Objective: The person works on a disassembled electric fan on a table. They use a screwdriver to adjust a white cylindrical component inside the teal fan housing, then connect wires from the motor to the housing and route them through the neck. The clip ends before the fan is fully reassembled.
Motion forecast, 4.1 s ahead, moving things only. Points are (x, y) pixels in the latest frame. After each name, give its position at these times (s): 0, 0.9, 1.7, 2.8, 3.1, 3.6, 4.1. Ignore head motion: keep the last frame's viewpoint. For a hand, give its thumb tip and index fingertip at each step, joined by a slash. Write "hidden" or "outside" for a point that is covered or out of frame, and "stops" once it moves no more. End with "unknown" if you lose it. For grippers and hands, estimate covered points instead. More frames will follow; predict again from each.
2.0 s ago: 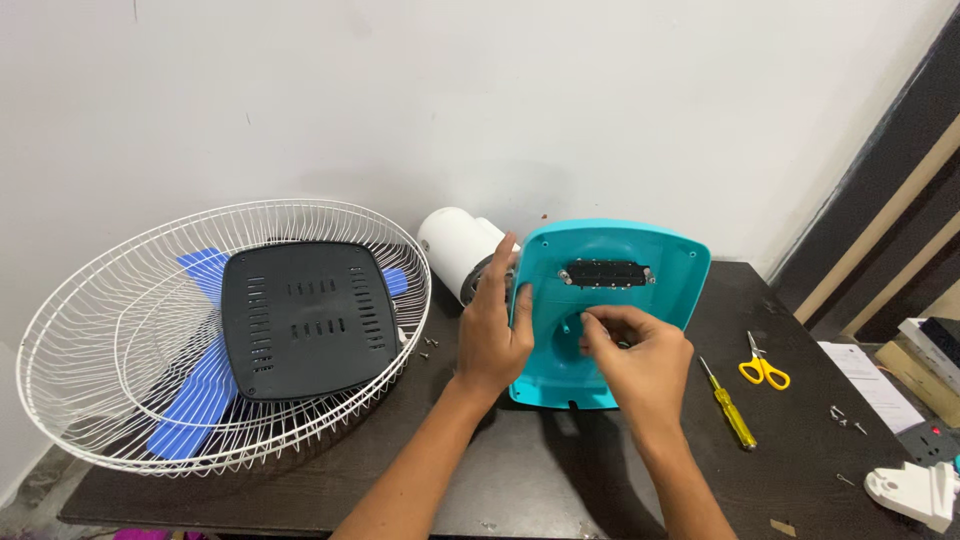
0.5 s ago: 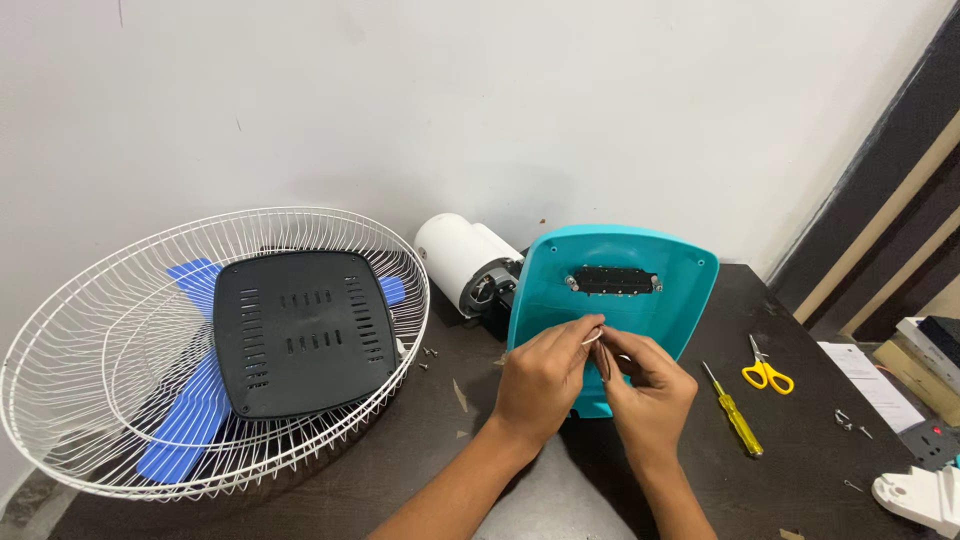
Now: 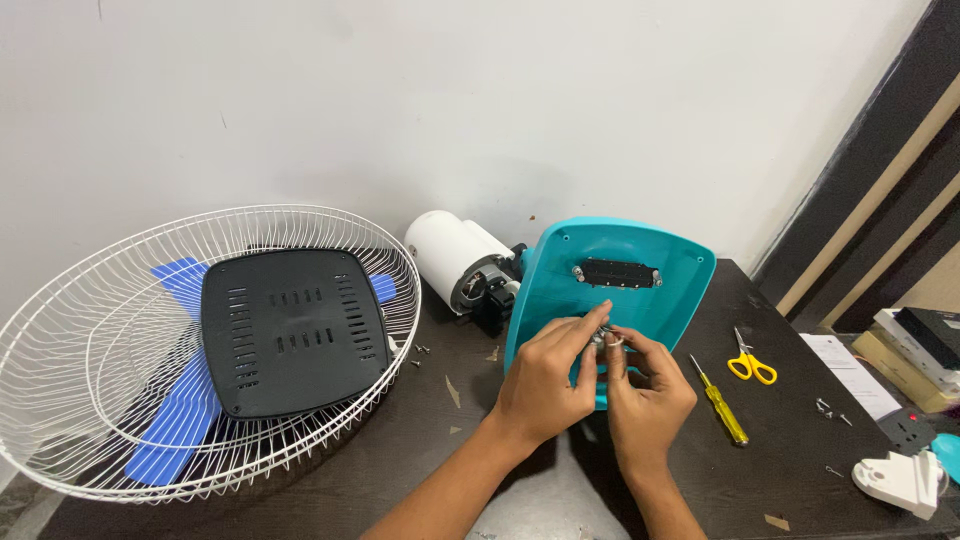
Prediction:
white cylindrical capacitor: hidden (605, 345) (607, 343) (644, 323) stops
left hand: (590, 347)/(606, 301) (588, 339)/(598, 310) (591, 345)/(599, 316) (571, 354)/(601, 320) (580, 361)/(587, 334) (579, 361)/(589, 338) (592, 360)/(594, 341)
right hand: (609, 342)/(613, 328) (620, 338)/(621, 331) (627, 333)/(631, 325) stops

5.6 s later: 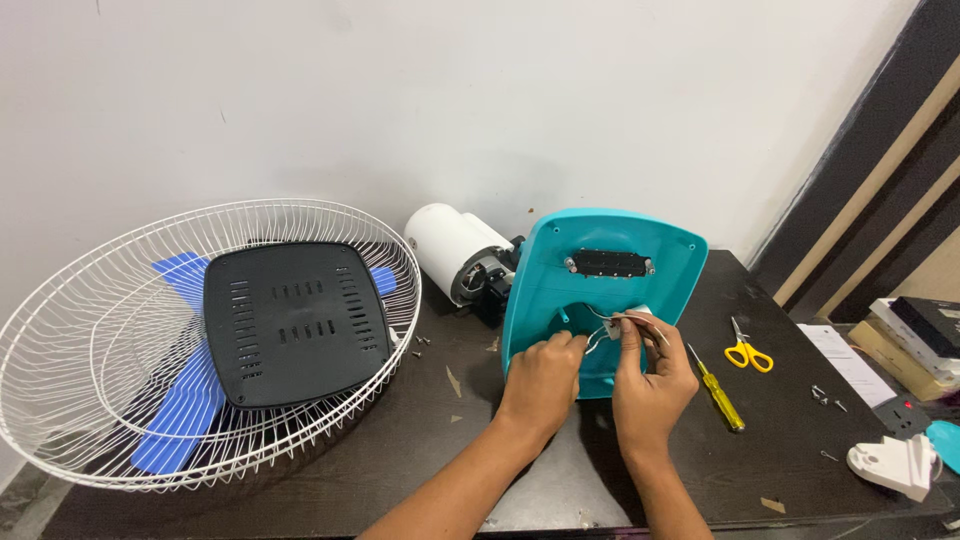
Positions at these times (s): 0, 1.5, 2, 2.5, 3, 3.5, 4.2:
bundle of thin wires: (605, 327) (562, 319) (575, 348) (581, 346) (576, 342) stops
white cylindrical capacitor: (636, 316) (609, 341) (591, 333) (607, 338) (603, 337) (602, 336) (616, 330)
left hand: (571, 356)/(579, 341) (586, 371)/(582, 341) (579, 371)/(574, 364) (591, 361)/(585, 359) (591, 357)/(587, 353) (592, 355)/(589, 350) (581, 343)/(578, 340)
right hand: (625, 324)/(629, 314) (520, 341)/(519, 320) (596, 355)/(593, 332) (634, 336)/(628, 317) (639, 341)/(635, 322) (630, 329)/(638, 312) (608, 345)/(620, 307)

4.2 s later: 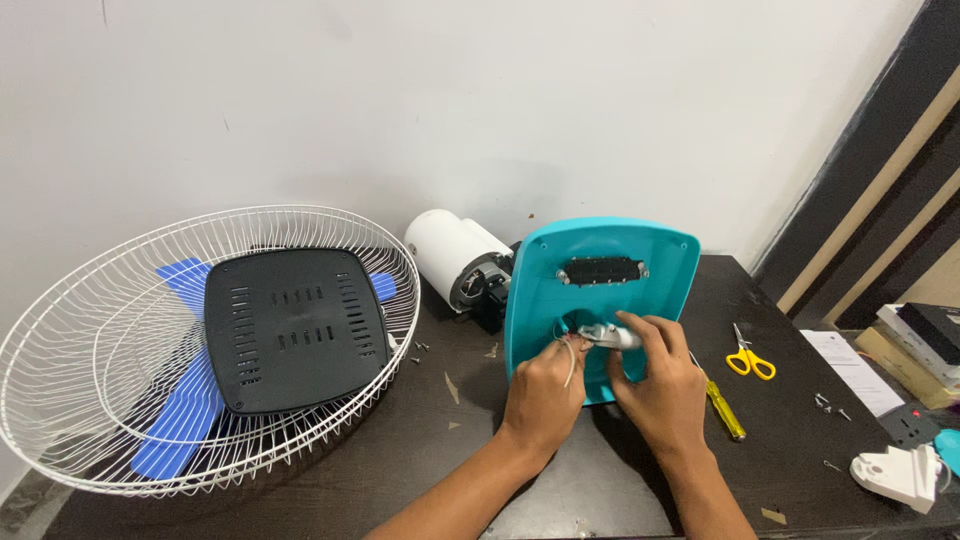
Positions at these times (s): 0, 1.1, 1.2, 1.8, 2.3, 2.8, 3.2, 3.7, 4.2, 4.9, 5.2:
bundle of thin wires: (571, 347) (562, 332) (563, 332) (574, 336) (581, 342) (588, 338) (599, 335) (594, 319) stops
white cylindrical capacitor: (618, 337) (621, 307) (621, 308) (627, 318) (625, 324) (629, 333) (616, 345) (611, 338) (606, 329) stops
left hand: (583, 351)/(580, 348) (569, 336)/(570, 328) (572, 336)/(571, 327) (581, 348)/(584, 335) (584, 357)/(585, 343) (598, 373)/(598, 347) (612, 369)/(600, 340) (587, 339)/(588, 319) (583, 327)/(583, 309) (533, 305)/(516, 259) (530, 303)/(516, 259)
right hand: (610, 353)/(622, 314) (598, 353)/(620, 302) (600, 353)/(616, 306) (604, 347)/(616, 316) (601, 342)/(611, 326) (623, 336)/(628, 331) (623, 332)/(629, 322) (606, 298)/(612, 288) (615, 302)/(624, 294) (632, 304)/(638, 295) (629, 303)/(635, 295)

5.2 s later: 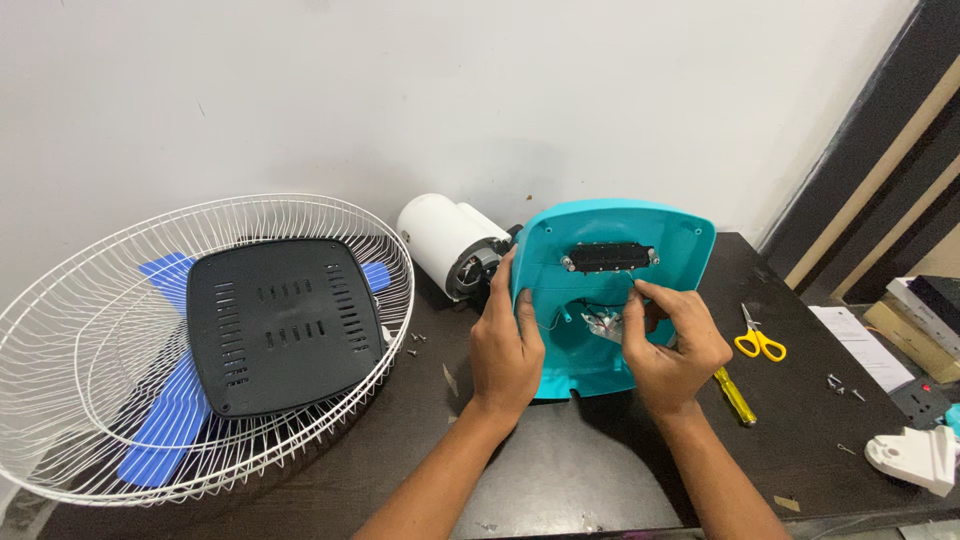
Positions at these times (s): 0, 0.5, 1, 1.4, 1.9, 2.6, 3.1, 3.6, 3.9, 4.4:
left hand: (527, 294)/(512, 247) (528, 293)/(514, 250) (528, 292)/(514, 249) (546, 296)/(510, 251) (589, 315)/(587, 283) (590, 319)/(579, 309) (592, 322)/(583, 305) (584, 320)/(579, 308) (584, 320)/(578, 313) (598, 329)/(577, 305)
right hand: (633, 292)/(639, 283) (632, 291)/(637, 281) (635, 291)/(640, 280) (635, 291)/(638, 283) (618, 299)/(628, 302) (611, 302)/(620, 302) (605, 306)/(613, 305) stops

